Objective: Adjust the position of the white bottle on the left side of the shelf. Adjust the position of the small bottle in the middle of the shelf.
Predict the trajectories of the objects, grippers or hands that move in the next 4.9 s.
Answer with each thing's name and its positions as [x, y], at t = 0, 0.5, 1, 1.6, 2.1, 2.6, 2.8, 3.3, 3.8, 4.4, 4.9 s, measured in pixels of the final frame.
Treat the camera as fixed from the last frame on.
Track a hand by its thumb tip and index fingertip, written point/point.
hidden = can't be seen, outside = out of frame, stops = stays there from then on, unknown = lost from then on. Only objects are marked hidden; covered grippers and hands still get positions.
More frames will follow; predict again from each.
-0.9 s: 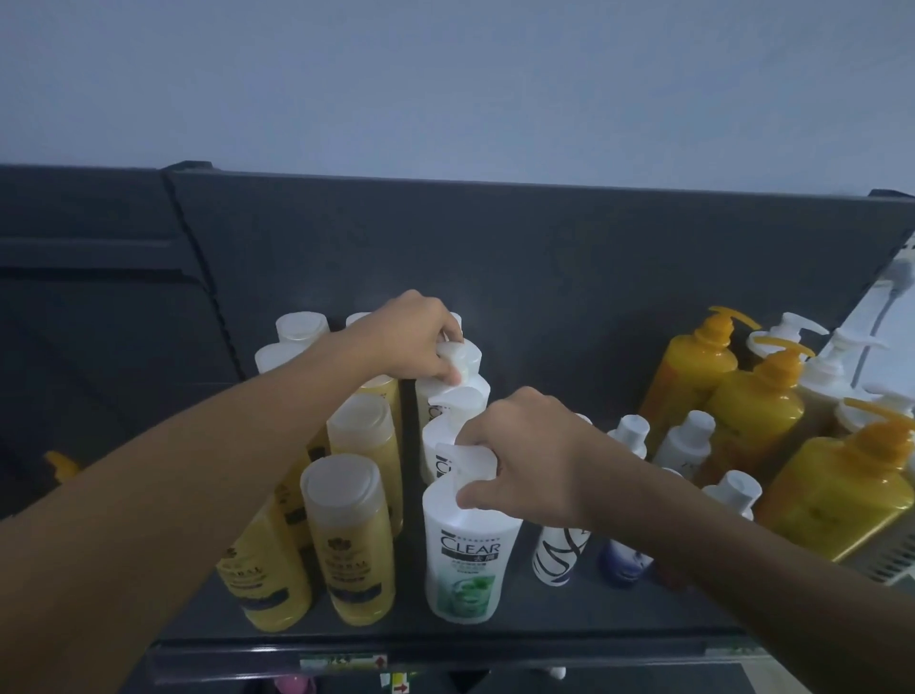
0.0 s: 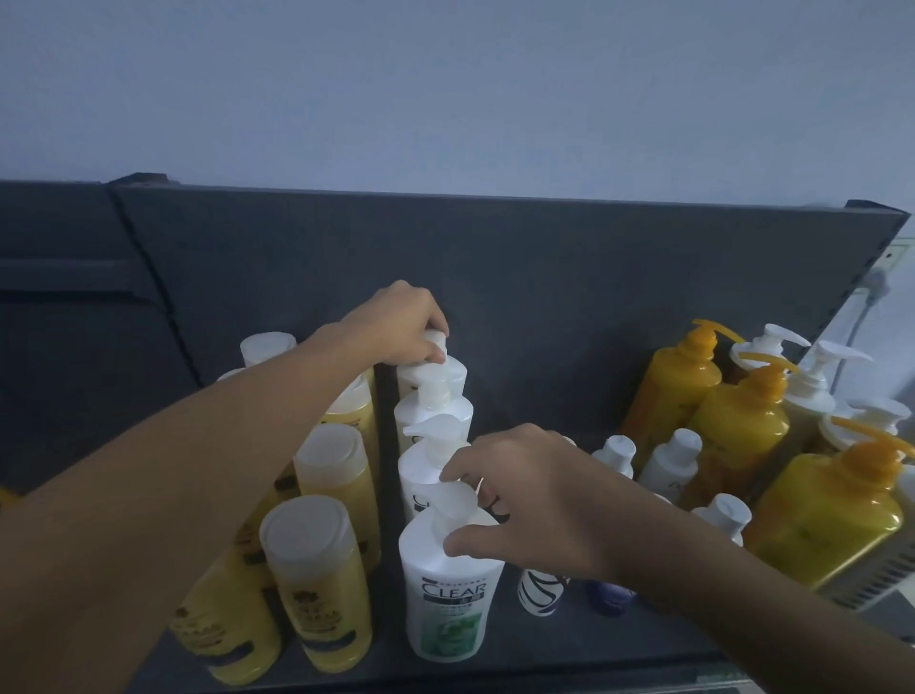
small Lux bottle: [542, 588] [542, 588] [578, 599] [570, 577] [553, 566] [548, 574] stops
small blue Dove bottle: [612, 595] [612, 595] [657, 595] [650, 579] [632, 569] [623, 565] stops
small blue Dove bottle: [612, 461] [612, 461] [612, 461] [612, 461] [612, 461] [610, 477] [605, 475] [602, 479] stops
small pink Dove bottle: [718, 527] [718, 527] [718, 527] [718, 527] [718, 527] [718, 527] [718, 527] [718, 527] [743, 573] [720, 572] [705, 567]
small pink Dove bottle: [668, 468] [668, 468] [668, 468] [668, 468] [668, 468] [668, 468] [668, 468] [668, 468] [665, 485] [661, 490] [657, 493]
left hand: [443, 351]/[445, 330] [444, 324]/[444, 305] [590, 519]/[578, 472] [589, 520]/[583, 488] [570, 514]/[586, 500] [578, 469]/[570, 438] [561, 465]/[555, 436] [564, 461]/[552, 431] [689, 460]/[700, 448] [681, 445]/[702, 456] [690, 460]/[700, 456]
right hand: [436, 529]/[434, 469] [501, 502]/[496, 440] [636, 525]/[624, 484] [660, 533]/[632, 518] [651, 539]/[618, 518] [614, 462]/[589, 429] [608, 461]/[593, 437] [613, 465]/[595, 427] [717, 525]/[694, 492] [714, 533]/[692, 512] [711, 536]/[683, 491]

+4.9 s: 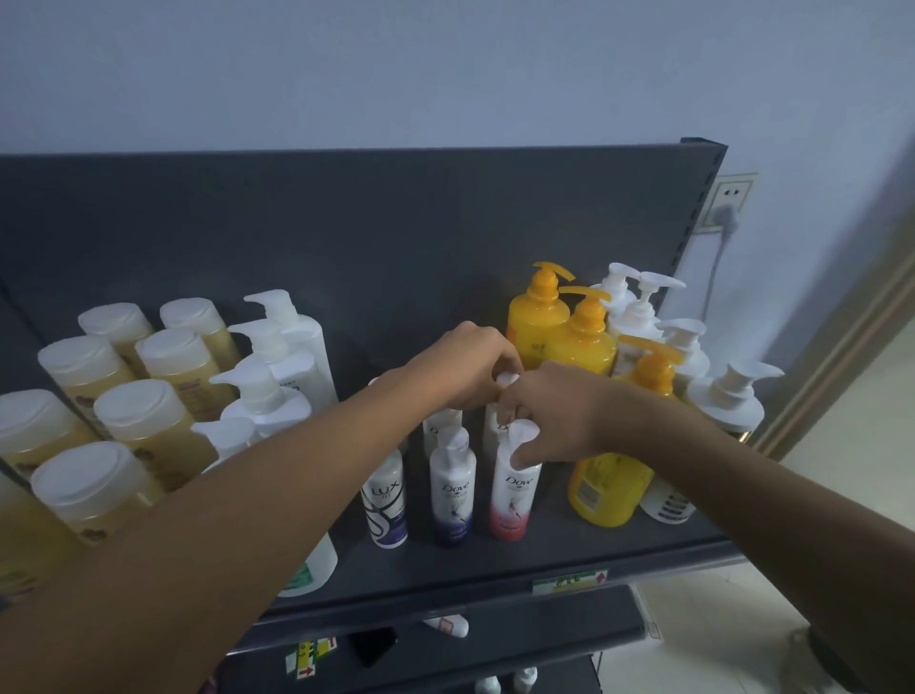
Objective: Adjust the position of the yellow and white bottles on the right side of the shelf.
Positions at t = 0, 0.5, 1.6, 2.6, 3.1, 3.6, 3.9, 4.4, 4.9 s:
small pink Dove bottle: [496, 426] [508, 412] stops
yellow pump bottle: [615, 469] [627, 445] [600, 452] [595, 454] stops
yellow pump bottle: [579, 348] [579, 348] [570, 371] [561, 366] stops
yellow pump bottle: [536, 319] [542, 328] [543, 334] [561, 308] [617, 289] stops
white and gold pump bottle: [708, 436] [708, 436] [708, 436] [708, 436] [708, 436] [720, 445] [717, 447] [701, 453] [693, 452]
white and gold pump bottle: [683, 355] [683, 355] [683, 355] [683, 355] [683, 355] [670, 396] [660, 398] [654, 392] [652, 383]
left hand: [505, 389]/[521, 386] [573, 331]/[550, 301] [592, 355]/[570, 300] [561, 320]/[536, 285] [564, 239]/[567, 239] [710, 343]/[703, 319] [694, 330]/[697, 321] [681, 327]/[682, 339] [699, 296]/[686, 302]
right hand: [504, 452]/[495, 417] [630, 361]/[633, 323] [596, 378]/[638, 363] [592, 381]/[615, 363] [679, 373]/[668, 340] [726, 385]/[706, 367] [726, 382]/[704, 368] [718, 384]/[699, 366] [712, 347]/[713, 338]

